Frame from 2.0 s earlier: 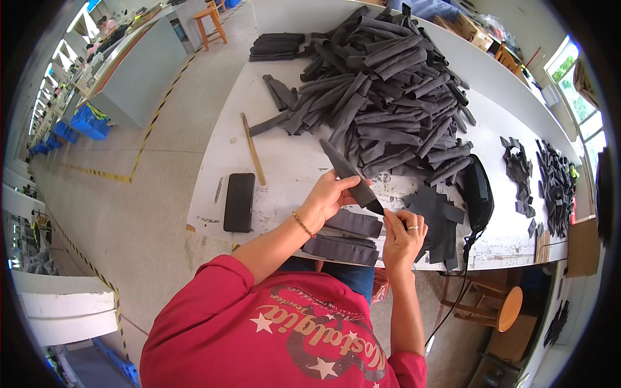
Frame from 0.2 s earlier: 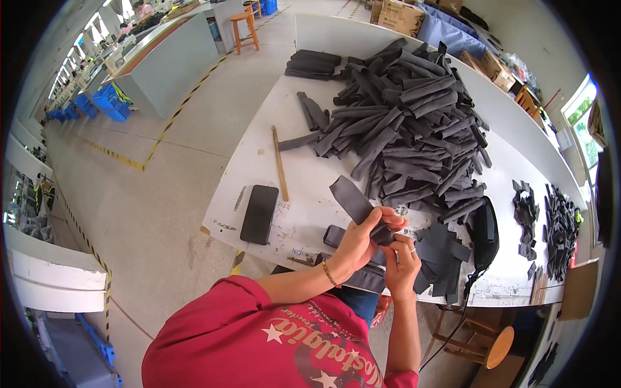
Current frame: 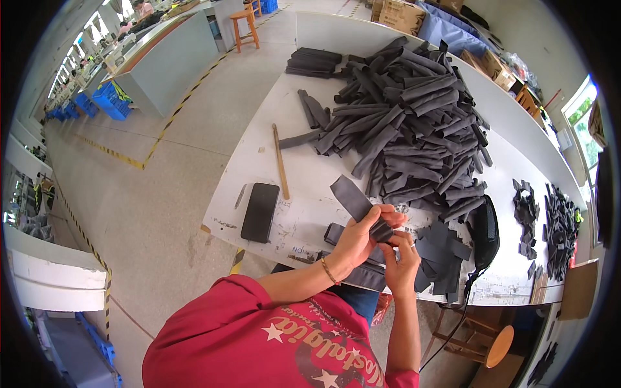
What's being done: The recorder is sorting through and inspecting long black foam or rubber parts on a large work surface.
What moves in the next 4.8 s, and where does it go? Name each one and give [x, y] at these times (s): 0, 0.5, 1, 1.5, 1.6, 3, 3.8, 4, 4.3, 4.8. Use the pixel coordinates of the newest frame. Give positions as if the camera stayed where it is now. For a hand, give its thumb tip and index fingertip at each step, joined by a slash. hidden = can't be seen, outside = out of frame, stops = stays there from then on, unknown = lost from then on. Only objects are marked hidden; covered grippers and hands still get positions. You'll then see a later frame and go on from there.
dark gray fabric sleeve: [361, 209] [370, 209] [369, 231] [365, 246] stops
dark gray fabric sleeve: [375, 150] [375, 150] [375, 150] [375, 150] [375, 150] [370, 185] [367, 196] stops
left hand: [375, 206]/[391, 208] [372, 198]/[392, 198] [345, 205]/[350, 207] [351, 196]/[347, 186] [359, 176]/[353, 165] [378, 193]/[379, 186] [380, 197]/[382, 200] [382, 201]/[384, 201] [377, 193]/[380, 198] [384, 208]/[383, 204]
right hand: [382, 244]/[390, 242] [402, 232]/[397, 231] [403, 240]/[399, 240] [401, 253]/[408, 251] [407, 258]/[416, 254] [389, 259]/[401, 255] [401, 245]/[403, 232] [397, 243]/[402, 228] stops

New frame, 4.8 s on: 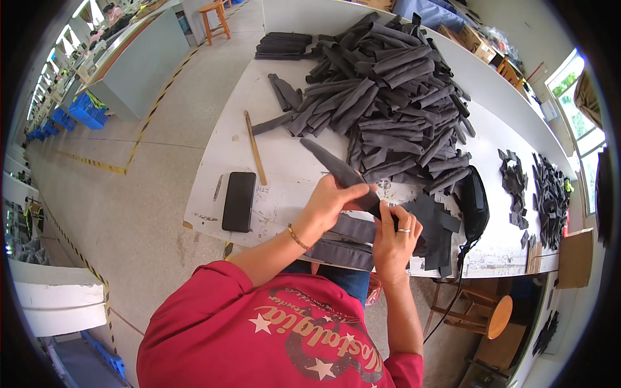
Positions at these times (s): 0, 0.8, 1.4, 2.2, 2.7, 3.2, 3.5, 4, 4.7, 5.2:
dark gray fabric sleeve: [341, 173] [331, 172] [317, 169] [326, 176] [328, 182] [334, 185] [334, 186] [334, 187] [331, 186] [339, 193]
flat black insert strip: [382, 212] [360, 219] [358, 211] [359, 215] hidden hidden hidden hidden hidden hidden
left hand: [364, 185]/[364, 182] [356, 180]/[362, 182] [350, 182]/[363, 188] [345, 174]/[356, 178] [349, 186]/[361, 190] [344, 160]/[349, 168] [346, 169]/[359, 178] [344, 174]/[358, 183] [336, 170]/[359, 175] [339, 175]/[362, 177]
right hand: [381, 223]/[383, 204] [354, 225]/[365, 215] [361, 225]/[365, 221] [363, 227]/[366, 226] [352, 227]/[357, 223] [357, 234]/[364, 235] [357, 230]/[364, 231] [357, 226]/[364, 226] [355, 217]/[361, 218] [383, 213]/[378, 214]

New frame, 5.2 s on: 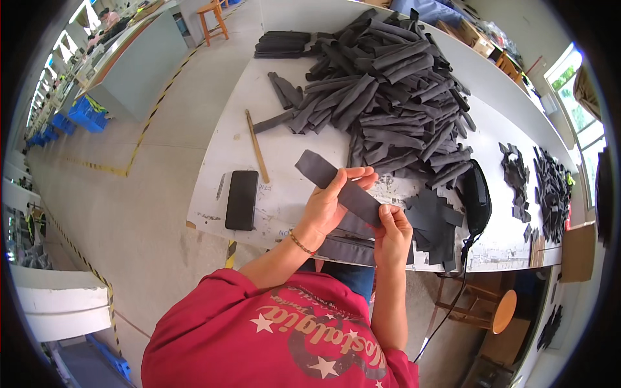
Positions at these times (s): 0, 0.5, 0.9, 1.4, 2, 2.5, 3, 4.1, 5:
dark gray fabric sleeve: [342, 189] [344, 198] [345, 251] [349, 246] stops
dark gray fabric sleeve: [356, 145] [356, 145] [356, 145] [356, 145] [356, 145] [352, 155] [351, 162] [359, 169] [355, 170]
flat black insert strip: [403, 242] [403, 242] [403, 242] [403, 242] [402, 229] [405, 236] [406, 230] [400, 223] [407, 219]
left hand: [340, 171]/[364, 172] [331, 173]/[347, 170] [328, 240]/[327, 232] [326, 255]/[338, 237] [347, 142]/[345, 142] [345, 150]/[342, 155] [348, 167]/[342, 169] [364, 165]/[365, 168] [373, 180]/[373, 164]
right hand: [386, 208]/[381, 209] [379, 219]/[382, 222] [372, 263]/[382, 255] [369, 256]/[382, 248] [397, 250]/[405, 243] [414, 249]/[413, 244] [403, 227]/[413, 225] [393, 235]/[394, 216] [394, 224]/[402, 201]

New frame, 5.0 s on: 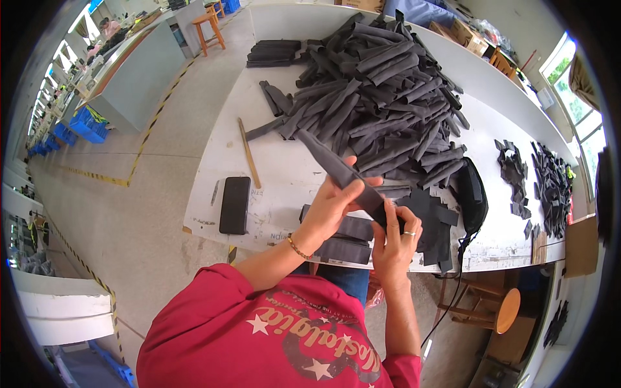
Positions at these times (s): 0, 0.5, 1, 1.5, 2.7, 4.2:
dark gray fabric sleeve: [338, 170] [325, 175] [330, 177] [335, 180] [324, 176] [336, 222]
flat black insert strip: [384, 214] [365, 220] [375, 216] hidden hidden hidden
left hand: [359, 180]/[360, 164] [359, 183]/[373, 186] [352, 173]/[367, 172] [355, 177]/[371, 173] [336, 167]/[358, 162] [319, 208]/[317, 204]
right hand: [382, 224]/[389, 200] [363, 228]/[374, 217] [371, 227]/[376, 221] [376, 219]/[381, 217] [379, 200]/[373, 193] [375, 225]/[376, 228]

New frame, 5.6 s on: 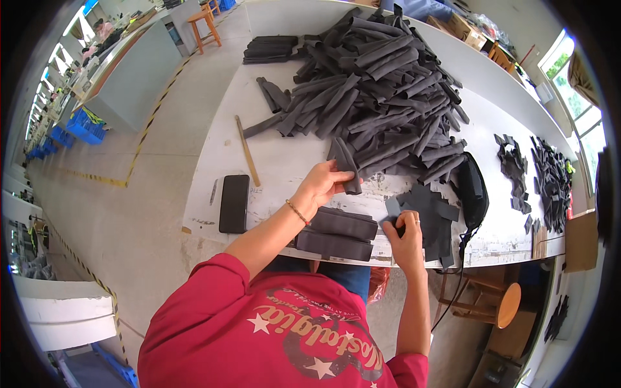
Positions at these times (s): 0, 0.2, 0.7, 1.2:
dark gray fabric sleeve: [345, 166] [337, 164] [336, 164] [326, 172]
flat black insert strip: [395, 213] [384, 217] [377, 206] [397, 214]
right hand: [388, 228]/[402, 228] [377, 231]/[388, 220] [371, 217]/[377, 196] [396, 202]/[401, 195]

